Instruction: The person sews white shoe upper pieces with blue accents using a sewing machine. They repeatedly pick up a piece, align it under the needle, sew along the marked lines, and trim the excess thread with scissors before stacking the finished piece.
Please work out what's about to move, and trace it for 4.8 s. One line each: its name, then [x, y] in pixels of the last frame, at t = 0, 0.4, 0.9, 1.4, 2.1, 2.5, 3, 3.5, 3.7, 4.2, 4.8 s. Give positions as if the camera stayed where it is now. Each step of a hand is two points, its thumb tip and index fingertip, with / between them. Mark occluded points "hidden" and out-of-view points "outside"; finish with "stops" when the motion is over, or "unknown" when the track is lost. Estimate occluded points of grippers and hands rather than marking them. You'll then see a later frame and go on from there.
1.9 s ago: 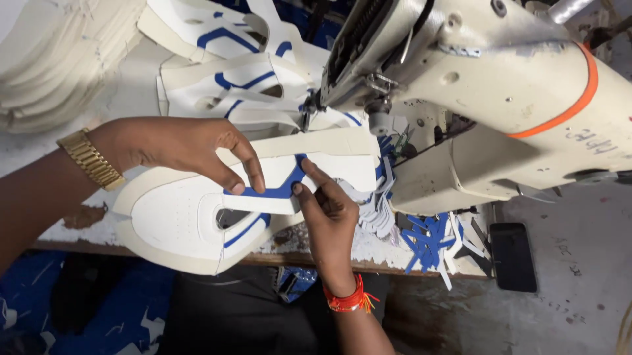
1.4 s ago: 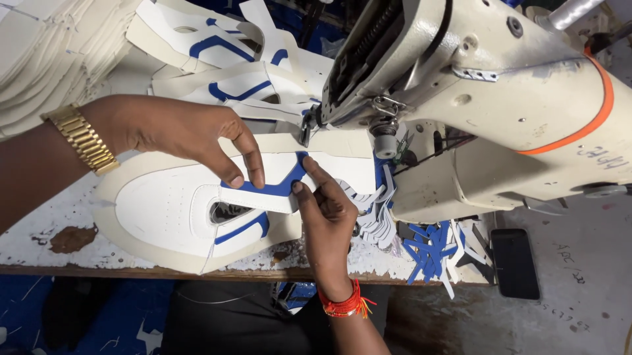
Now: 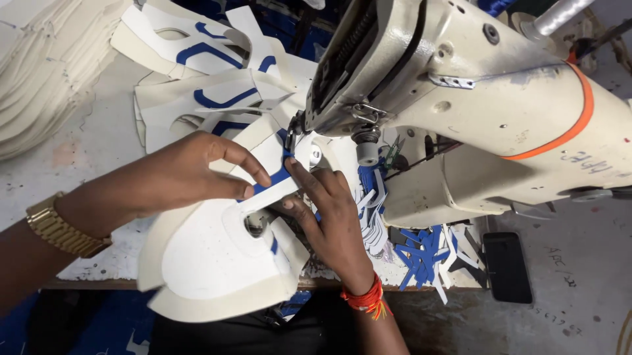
white shoe upper with blue accents: [242, 219] [246, 205] [269, 206] [293, 213] [301, 199] [298, 204] [298, 204] [301, 184] [302, 178] [305, 175] [311, 160]
left hand: [257, 201]/[269, 187] [258, 178]/[267, 167] [267, 188]/[276, 173] [283, 204]/[288, 182] [288, 207]/[293, 182] [286, 206]/[288, 180] [285, 205]/[287, 179] [291, 186]/[289, 167] [292, 181]/[286, 167] [290, 169]/[285, 153] [266, 157]/[257, 135]
right hand: [286, 200]/[294, 158] [281, 203]/[290, 157] [318, 198]/[291, 154] [366, 242]/[356, 201] [374, 208]/[384, 179] [338, 229]/[359, 192] [330, 225]/[351, 195] [337, 206]/[352, 178] [338, 202]/[356, 170] [342, 184]/[351, 164] [362, 238]/[370, 218]

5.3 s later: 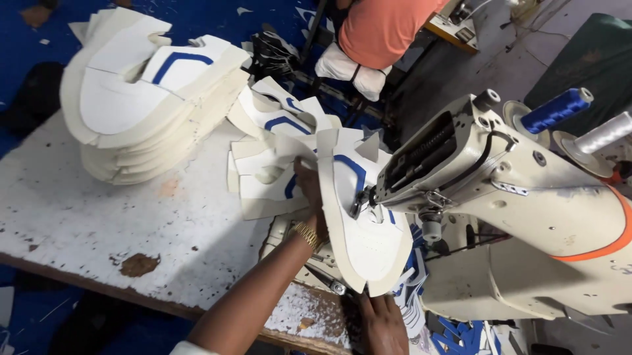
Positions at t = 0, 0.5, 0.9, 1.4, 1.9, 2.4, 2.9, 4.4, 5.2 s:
white shoe upper with blue accents: [363, 212] [363, 212] [363, 212] [363, 212] [363, 212] [334, 223] [322, 225] [348, 227] [343, 223]
white shoe upper with blue accents: [286, 177] [288, 158] [283, 159] [277, 160] [296, 150] stops
metal scissors: [346, 294] [326, 268] [308, 244] [305, 265] [352, 296] [356, 265] hidden hidden hidden
left hand: [317, 161]/[303, 158] [302, 183]/[295, 165] [297, 185]/[292, 167] [297, 178]/[285, 159] [281, 152]/[266, 132] [358, 209]/[354, 196] [350, 207]/[348, 198] [343, 236]/[341, 207] [348, 208]/[350, 183]

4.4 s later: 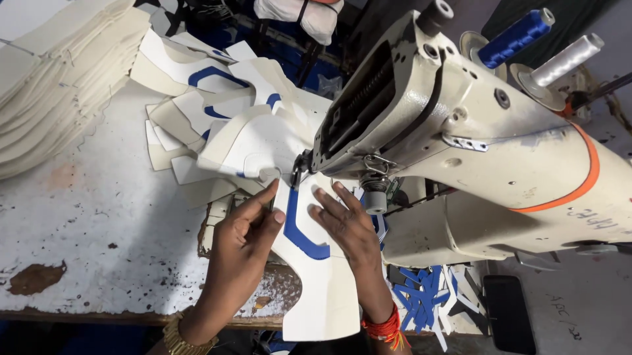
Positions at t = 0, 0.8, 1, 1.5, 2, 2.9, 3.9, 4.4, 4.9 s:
white shoe upper with blue accents: [296, 202] [291, 198] [290, 196] [278, 197] [280, 188] [274, 184] [275, 172] stops
metal scissors: hidden hidden hidden hidden hidden hidden [296, 259] [310, 254] [304, 260]
left hand: [282, 218]/[278, 185] [284, 185]/[285, 154] [282, 177]/[291, 152] [289, 162]/[304, 157] [281, 210]/[265, 170] [294, 173]/[308, 153] [216, 248]/[203, 228] [59, 128]/[15, 73] [49, 106]/[7, 72]
right hand: [322, 229]/[309, 207] [310, 220]/[314, 182] [305, 222]/[315, 182] [331, 240]/[317, 186] [323, 235]/[305, 192] [315, 231]/[306, 189] [307, 277]/[310, 266] [317, 262]/[323, 259] [309, 275]/[315, 261]

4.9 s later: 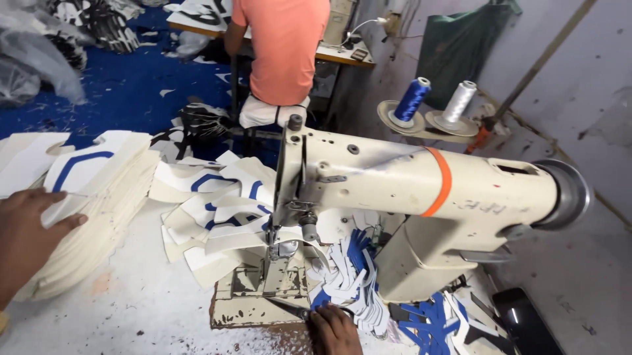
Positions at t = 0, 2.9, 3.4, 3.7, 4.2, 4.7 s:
white shoe upper with blue accents: [54, 182] hidden hidden hidden [183, 337] outside
metal scissors: [304, 314] [314, 305] stops
blue accent strip: hidden hidden hidden hidden [343, 281] [174, 345]
right hand: [313, 328]/[315, 312] [334, 330]/[326, 316] [347, 275]/[339, 259] [341, 282]/[340, 275] [350, 294]/[344, 285] [189, 353]/[180, 342]

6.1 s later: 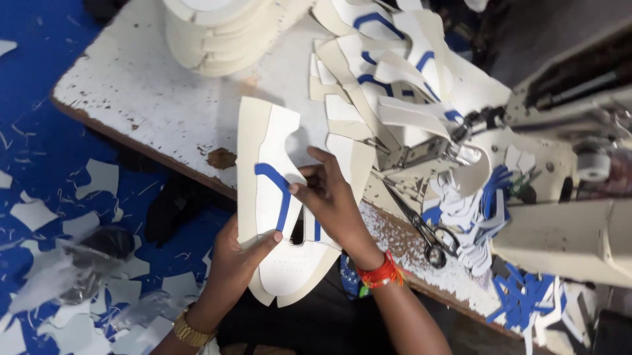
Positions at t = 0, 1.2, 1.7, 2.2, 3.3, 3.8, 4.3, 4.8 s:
white shoe upper with blue accents: [294, 202] [304, 210] [309, 211] [318, 233] [384, 191] [376, 170] [376, 148] [384, 179]
blue accent strip: [283, 189] [306, 198] [313, 198] [333, 221] [431, 197] [427, 179] [425, 165] [437, 173]
left hand: [281, 234]/[275, 215] [293, 243]/[300, 233] [301, 245]/[308, 224] [304, 268]/[316, 251] [405, 192]/[417, 193] [400, 161]/[408, 168] [393, 139]/[402, 149] [396, 172]/[407, 172]
right hand: [293, 187]/[307, 152] [306, 201]/[299, 183] [314, 204]/[308, 184] [337, 214]/[332, 197] [446, 205]/[450, 185] [445, 194]/[450, 175] [434, 186]/[453, 162] [440, 191]/[460, 161]

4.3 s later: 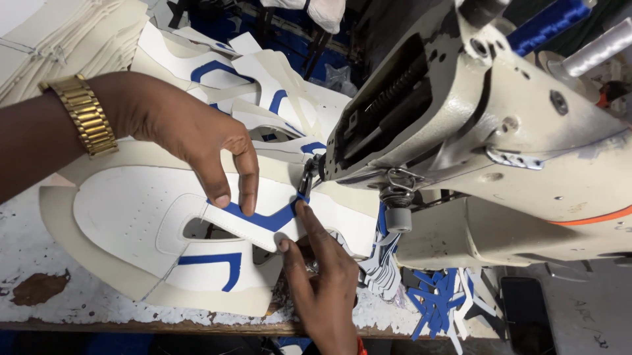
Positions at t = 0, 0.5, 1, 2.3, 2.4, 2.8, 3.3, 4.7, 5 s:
white shoe upper with blue accents: [207, 225] [223, 260] [245, 257] [298, 264] [298, 257] [319, 250] [315, 235] [315, 228] [317, 224]
blue accent strip: [272, 222] [283, 229] [298, 209] [296, 199] [297, 199] [302, 204] [303, 200] [301, 195] [303, 186]
left hand: [217, 213]/[244, 211] [230, 251]/[255, 236] [262, 242]/[278, 220] [286, 252]/[295, 225] [290, 252]/[298, 226] [298, 259]/[304, 232] [300, 256]/[307, 227] [298, 248]/[302, 219] [300, 230]/[303, 215]
right hand: [288, 241]/[305, 203] [293, 247]/[303, 207] [311, 246]/[307, 204] [393, 303]/[381, 245] [366, 315]/[358, 267] [412, 263]/[425, 223] [355, 272]/[365, 245] [343, 261]/[350, 232] [346, 245]/[353, 218]

